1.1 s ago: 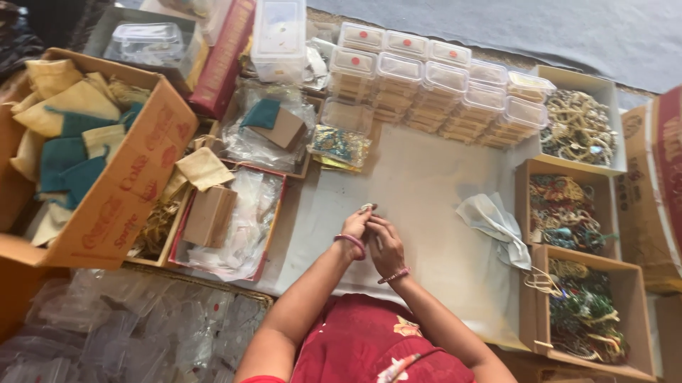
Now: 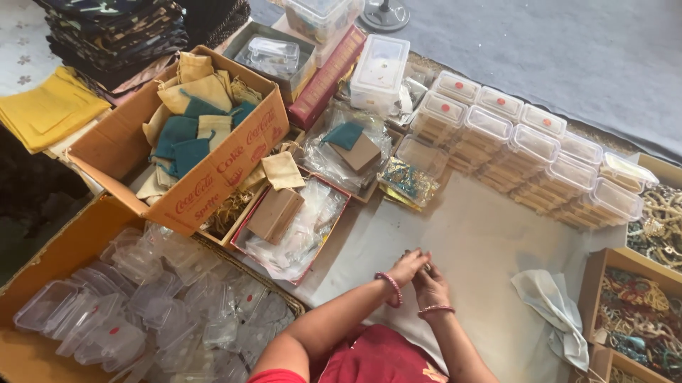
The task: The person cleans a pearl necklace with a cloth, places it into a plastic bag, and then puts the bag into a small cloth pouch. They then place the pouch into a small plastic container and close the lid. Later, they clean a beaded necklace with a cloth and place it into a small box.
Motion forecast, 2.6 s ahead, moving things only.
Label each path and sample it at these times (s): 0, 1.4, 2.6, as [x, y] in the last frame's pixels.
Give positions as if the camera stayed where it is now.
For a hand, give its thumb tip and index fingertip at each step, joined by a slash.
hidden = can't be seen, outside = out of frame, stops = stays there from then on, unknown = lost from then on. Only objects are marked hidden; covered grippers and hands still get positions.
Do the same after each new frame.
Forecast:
left hand: [426, 252]/[415, 247] [328, 211]/[322, 201] [324, 192]/[321, 192]
right hand: [421, 267]/[421, 254] [439, 279]/[436, 265] [437, 281]/[434, 267]

